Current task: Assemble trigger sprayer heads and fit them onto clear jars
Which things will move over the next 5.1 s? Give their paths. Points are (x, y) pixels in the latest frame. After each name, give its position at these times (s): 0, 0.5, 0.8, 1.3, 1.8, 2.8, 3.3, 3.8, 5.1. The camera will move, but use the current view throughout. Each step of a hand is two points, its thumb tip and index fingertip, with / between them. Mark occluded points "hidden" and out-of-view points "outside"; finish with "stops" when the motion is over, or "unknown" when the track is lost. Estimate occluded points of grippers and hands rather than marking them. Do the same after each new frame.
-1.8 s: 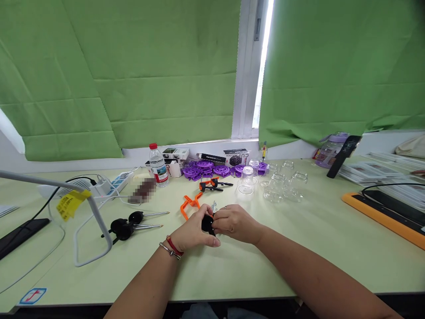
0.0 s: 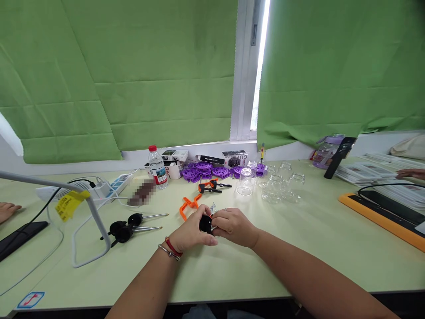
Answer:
black sprayer head with orange trigger: (206, 224) (202, 220) (201, 219) (201, 218) (202, 219) (202, 209) (201, 189) (189, 190) (191, 190)
orange trigger lever: (194, 203) (194, 203) (194, 203) (194, 203) (194, 203) (194, 203) (194, 203) (194, 203) (216, 202)
black pump body with metal tube: (135, 220) (135, 220) (135, 220) (135, 220) (135, 220) (135, 220) (135, 220) (135, 220) (144, 216)
left hand: (216, 243)/(210, 217) (213, 236)/(207, 214) (213, 234)/(206, 212) (213, 234)/(206, 213) (213, 235)/(206, 213) (219, 236)/(200, 193) (189, 204)/(180, 195) (196, 220)/(197, 209) (159, 211)/(159, 210)
right hand: (210, 229)/(215, 228) (211, 230)/(212, 225) (210, 232)/(212, 227) (213, 232)/(211, 226) (215, 230)/(212, 226) (207, 222)/(211, 232) (206, 190)/(207, 193) (199, 195)/(200, 194) (216, 205)/(221, 208)

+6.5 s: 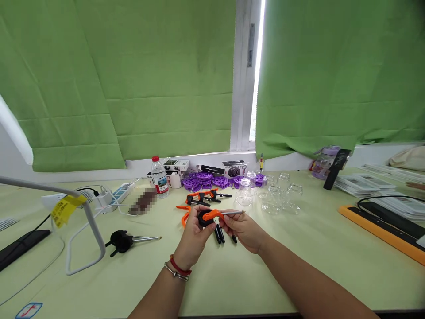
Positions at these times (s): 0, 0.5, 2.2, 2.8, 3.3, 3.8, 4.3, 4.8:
orange trigger lever: (212, 214) (212, 227) (191, 214) (210, 226) (210, 226) (205, 228) (206, 217) (204, 213)
black pump body with metal tube: (205, 218) (210, 233) (188, 223) (206, 234) (206, 234) (207, 235) (202, 226) (200, 224)
black plastic nozzle piece: (234, 238) (234, 238) (234, 238) (234, 238) (234, 238) (234, 238) (234, 238) (232, 222)
left hand: (218, 222)/(208, 210) (217, 236)/(211, 214) (181, 214)/(186, 209) (201, 217)/(206, 212) (202, 218)/(207, 213) (203, 218)/(211, 218) (197, 217)/(202, 214) (193, 217)/(198, 214)
right hand: (223, 217)/(218, 218) (224, 231)/(219, 226) (215, 220)/(210, 222) (207, 207)/(209, 204) (209, 212)/(208, 211) (207, 222)/(200, 224) (230, 212)/(226, 210) (235, 226)/(238, 229)

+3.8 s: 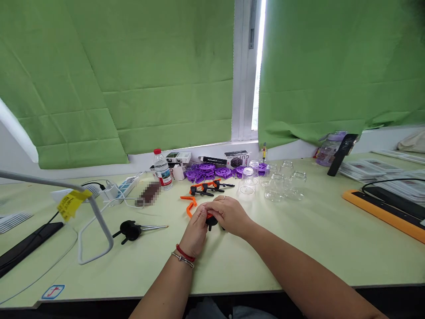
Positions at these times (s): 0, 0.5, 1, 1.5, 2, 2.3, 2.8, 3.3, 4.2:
orange trigger lever: (209, 215) (209, 205) (207, 202) (205, 198) (203, 199) (204, 199) (207, 202) stops
black pump body with metal tube: (211, 221) (206, 214) (203, 212) (200, 210) (197, 208) (201, 203) (201, 203) stops
black plastic nozzle piece: (236, 222) (236, 222) (237, 210) (220, 219) (215, 221) (218, 216) (219, 217) (219, 215) (224, 212)
left hand: (207, 206)/(215, 206) (201, 205)/(206, 202) (197, 206)/(201, 203) (195, 205)/(200, 202) (188, 203)/(194, 200) (202, 206)/(198, 200) (208, 209)/(201, 198) (206, 208)/(199, 198) (206, 209)/(204, 195)
right hand: (211, 210)/(204, 212) (233, 200)/(229, 198) (238, 213)/(241, 216) (226, 222)/(220, 222) (217, 226)/(215, 231) (219, 223)/(216, 222) (220, 222)/(216, 221) (220, 219)/(217, 220) (225, 212)/(219, 212)

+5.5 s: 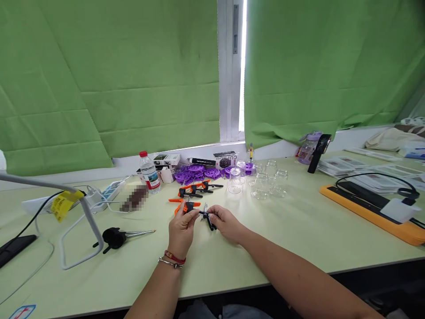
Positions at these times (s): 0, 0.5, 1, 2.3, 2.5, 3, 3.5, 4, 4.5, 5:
orange trigger lever: (194, 205) (195, 205) (195, 208) (187, 218) (186, 218) (188, 219) (188, 218) (195, 205) (197, 202) hidden
black pump body with metal tube: (189, 207) (189, 207) (189, 208) (190, 208) (188, 209) (190, 208) (190, 208) (197, 210) (201, 209) (206, 214)
black plastic nozzle piece: (205, 214) (205, 215) (204, 217) (204, 215) (204, 218) (205, 216) (206, 217) (209, 217) (213, 220) hidden
left hand: (196, 214)/(200, 209) (197, 214)/(201, 211) (198, 212)/(188, 200) (195, 211)/(190, 199) (194, 213)/(189, 201) (196, 212)/(190, 201) (197, 212)/(191, 203) (205, 213)/(197, 202) (224, 233)/(199, 200) (224, 242)/(207, 206)
right hand: (208, 215)/(208, 217) (207, 216)/(207, 218) (204, 217)/(206, 221) (206, 215)/(204, 214) (206, 218)/(202, 216) (206, 216)/(204, 215) (209, 212)/(204, 211) (208, 208)/(207, 213) (209, 208)/(204, 208) (202, 219)/(202, 207)

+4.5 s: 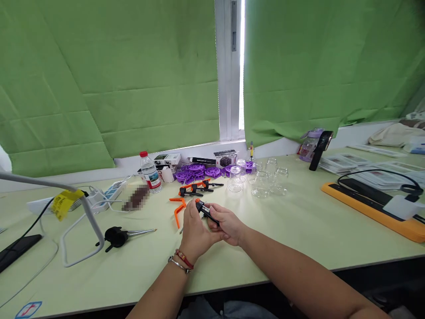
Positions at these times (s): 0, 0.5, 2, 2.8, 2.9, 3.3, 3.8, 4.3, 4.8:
orange trigger lever: (197, 201) hidden (189, 205) (191, 206) (191, 207) (193, 207) (195, 208) stops
black pump body with metal tube: (201, 207) (206, 212) (192, 212) (193, 213) (193, 214) (195, 214) (196, 215) (198, 216) (199, 217)
black plastic nozzle piece: (212, 219) hidden (201, 222) (202, 223) (202, 223) (203, 225) (204, 227) (205, 228) (206, 230)
left hand: (224, 232)/(199, 199) (224, 240)/(206, 204) (210, 226)/(193, 205) (211, 228)/(195, 207) (212, 230)/(196, 208) (213, 232)/(199, 210) (214, 236)/(201, 213) (215, 239)/(203, 214) (216, 240)/(204, 214)
right hand: (208, 206)/(204, 207) (202, 218)/(202, 206) (209, 210)/(206, 210) (207, 205)/(207, 205) (207, 213)/(205, 211) (205, 218)/(204, 222) (207, 219)/(205, 223) (208, 224)/(208, 225) (209, 226)/(208, 227)

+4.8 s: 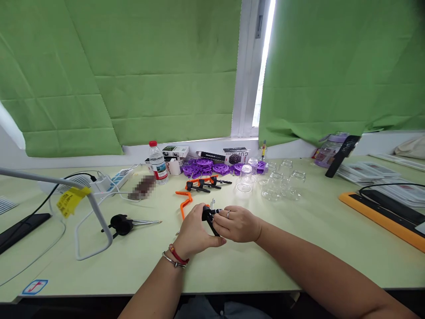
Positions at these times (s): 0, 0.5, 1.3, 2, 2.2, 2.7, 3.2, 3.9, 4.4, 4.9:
black pump body with metal tube: (207, 214) (208, 216) (209, 217) (209, 217) (209, 217) (205, 214) (204, 212) (203, 213) (203, 211) (202, 206)
black plastic nozzle piece: (214, 229) (214, 230) (216, 232) (215, 232) (215, 231) (212, 226) (211, 224) (211, 225) (210, 223) (208, 218)
left hand: (224, 241)/(212, 212) (224, 243)/(212, 211) (226, 247)/(214, 215) (226, 246)/(214, 215) (226, 246)/(214, 215) (222, 237)/(209, 212) (221, 234)/(208, 213) (220, 234)/(207, 210) (219, 233)/(206, 209) (216, 231)/(204, 201)
right hand: (217, 225)/(217, 227) (218, 227)/(217, 228) (219, 226)/(224, 229) (218, 228)/(221, 230) (219, 227)/(221, 230) (218, 222)/(216, 219) (218, 226)/(217, 221) (219, 225)/(212, 217) (220, 220)/(216, 224) (209, 228)/(214, 236)

